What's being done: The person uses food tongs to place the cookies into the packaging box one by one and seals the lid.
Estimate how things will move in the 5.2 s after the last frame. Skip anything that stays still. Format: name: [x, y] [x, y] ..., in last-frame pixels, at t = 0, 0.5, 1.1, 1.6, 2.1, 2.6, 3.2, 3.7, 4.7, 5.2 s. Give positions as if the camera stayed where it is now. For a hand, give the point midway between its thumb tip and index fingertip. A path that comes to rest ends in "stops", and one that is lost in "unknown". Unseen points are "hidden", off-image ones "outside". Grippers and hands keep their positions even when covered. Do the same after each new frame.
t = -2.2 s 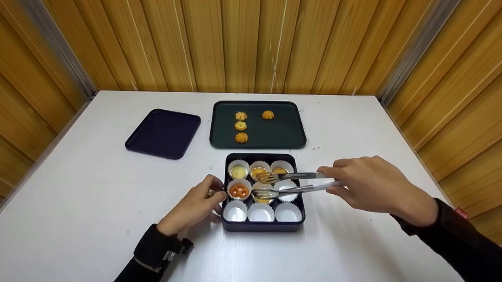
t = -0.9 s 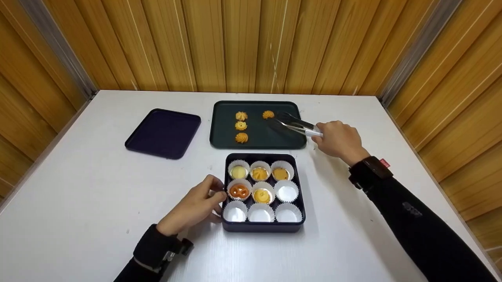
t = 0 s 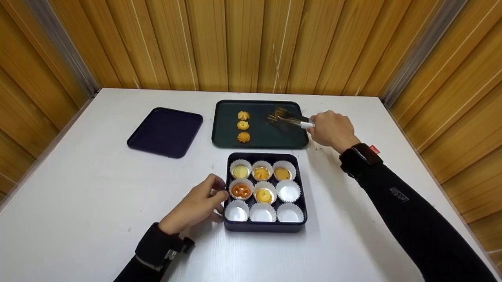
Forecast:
metal tongs with white handles: [307, 123] [314, 124] [314, 125] [322, 126] [341, 132] [350, 167] [340, 175] [334, 177] [313, 133] [293, 139]
golden brown swirl cookie: [274, 117] [280, 123] [280, 124] [284, 125] [286, 134] [288, 177] [289, 187] [286, 192] stops
right hand: [318, 131] [325, 133] [324, 134] [333, 136] [353, 144] [365, 176] [356, 184] [350, 184] [318, 144] [300, 148]

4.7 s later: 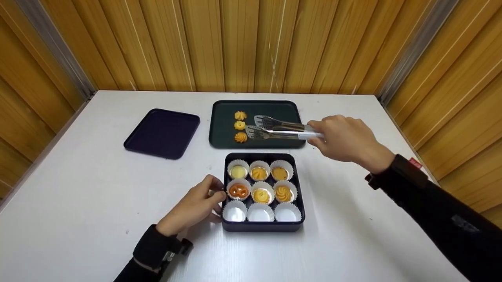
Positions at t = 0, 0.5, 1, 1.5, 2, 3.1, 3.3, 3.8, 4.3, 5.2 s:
metal tongs with white handles: [309, 132] [290, 139] [284, 138] [283, 138] [290, 137] [314, 141] [317, 155] [310, 188] [303, 198] [299, 199]
golden brown swirl cookie: [241, 137] [241, 137] [241, 136] [241, 136] [247, 134] [256, 137] [251, 152] [239, 192] [235, 205] [235, 208]
right hand: [315, 142] [297, 148] [289, 143] [289, 142] [297, 143] [321, 150] [321, 162] [315, 192] [307, 202] [304, 204]

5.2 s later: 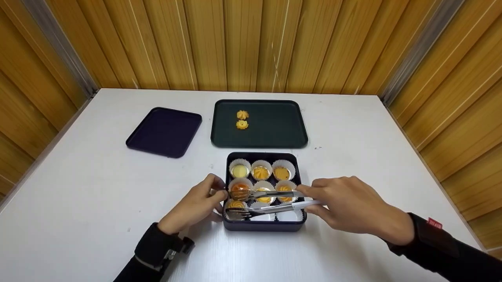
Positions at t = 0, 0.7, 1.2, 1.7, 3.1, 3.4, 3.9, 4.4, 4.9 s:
metal tongs with white handles: [301, 199] [302, 198] [309, 149] [296, 134] [285, 130] [292, 129] [299, 131] [310, 128] [324, 129]
yellow flower-shaped cookie: [242, 125] [242, 125] [242, 125] [242, 125] [249, 127] [256, 132] [261, 134] [268, 129] [272, 129]
right hand: [306, 204] [308, 202] [315, 157] [302, 137] [296, 137] [303, 138] [311, 139] [322, 138] [333, 139]

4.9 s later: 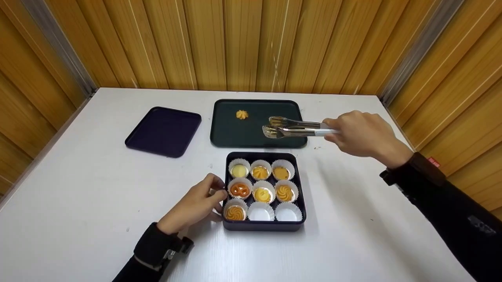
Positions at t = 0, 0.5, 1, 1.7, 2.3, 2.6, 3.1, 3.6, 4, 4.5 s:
metal tongs with white handles: [323, 129] [332, 162] [330, 195] [327, 198] [327, 199] [328, 196] [324, 160] [306, 129] [291, 125] [277, 123]
yellow flower-shaped cookie: [271, 128] [265, 163] [260, 205] [259, 209] [260, 213] stops
right hand: [333, 139] [339, 169] [338, 201] [334, 204] [335, 206] [335, 202] [329, 166] [310, 139] [297, 129] [284, 128]

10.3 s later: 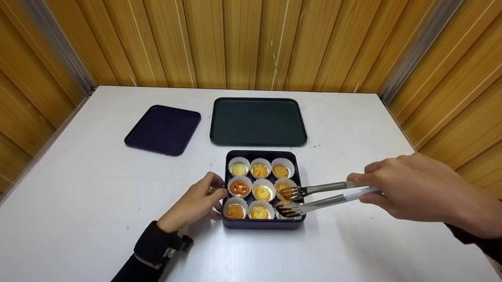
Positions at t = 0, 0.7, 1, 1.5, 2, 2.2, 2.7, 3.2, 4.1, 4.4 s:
metal tongs with white handles: [351, 191] [342, 192] [341, 193] [359, 150] [369, 145] [370, 152] [368, 158] stops
golden ridged star cookie: [285, 202] [285, 209] stops
right hand: [366, 199] [357, 200] [357, 199] [365, 159] [375, 150] [375, 154] [374, 162] [373, 166] [322, 158] [306, 166]

